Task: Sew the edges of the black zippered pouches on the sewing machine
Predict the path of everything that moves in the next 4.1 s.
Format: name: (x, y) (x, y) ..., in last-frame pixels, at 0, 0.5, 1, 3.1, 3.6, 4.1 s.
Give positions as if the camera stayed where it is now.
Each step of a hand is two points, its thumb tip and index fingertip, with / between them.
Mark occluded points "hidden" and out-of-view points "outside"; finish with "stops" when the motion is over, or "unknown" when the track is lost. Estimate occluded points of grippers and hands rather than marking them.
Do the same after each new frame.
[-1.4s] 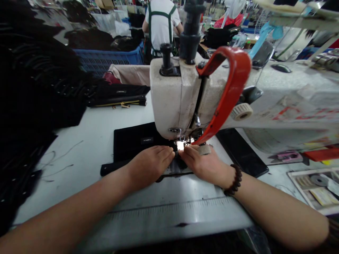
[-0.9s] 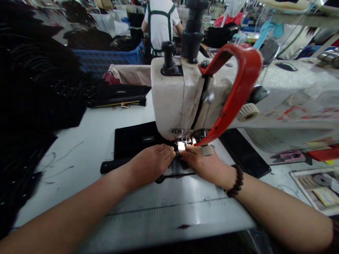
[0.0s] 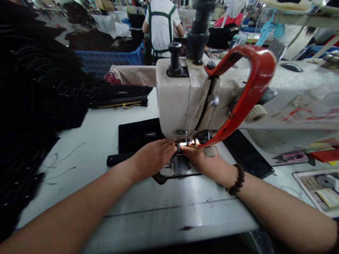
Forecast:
black zippered pouch: (143, 140) (143, 140) (143, 142) (117, 92) stops

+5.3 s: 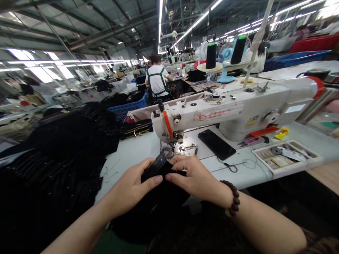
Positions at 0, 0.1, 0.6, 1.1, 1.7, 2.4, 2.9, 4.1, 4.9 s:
black zippered pouch: (151, 201) (154, 203) (161, 197) (167, 200) (167, 200) (155, 192) (154, 181) (154, 178) (160, 163)
left hand: (164, 175)/(164, 168) (165, 174)/(162, 172) (162, 166)/(161, 175) (164, 171)/(166, 172) (166, 171)/(164, 175) (160, 162)/(156, 168) (163, 154)/(161, 158) (167, 155)/(167, 158) (170, 142)/(174, 141)
right hand: (165, 176)/(171, 185) (165, 177)/(171, 184) (169, 172)/(176, 177) (170, 173)/(174, 178) (170, 174)/(176, 180) (173, 173)/(177, 177) (173, 169)/(177, 165) (175, 169)/(172, 169) (178, 160)/(178, 160)

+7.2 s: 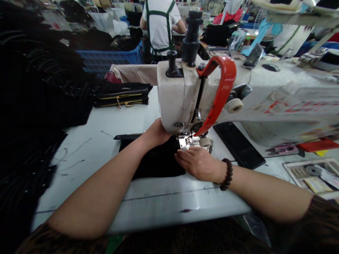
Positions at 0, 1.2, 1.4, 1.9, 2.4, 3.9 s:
black zippered pouch: (153, 157) (148, 148) (148, 150) stops
left hand: (173, 128)/(177, 129) (172, 150)/(174, 138) (171, 172)/(175, 158) (161, 146)/(164, 144) (175, 165)/(179, 161) (176, 169)/(180, 166)
right hand: (180, 162)/(178, 161) (197, 166)/(186, 154) (199, 160)/(196, 151) (185, 166)/(183, 161) (184, 178)/(187, 179) (189, 173)/(189, 168)

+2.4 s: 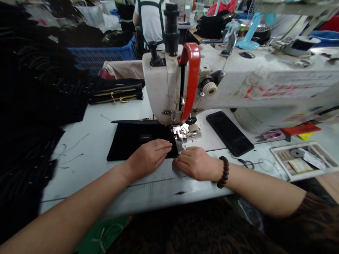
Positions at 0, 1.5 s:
right hand: (177, 164)/(181, 166) (182, 160)/(183, 156)

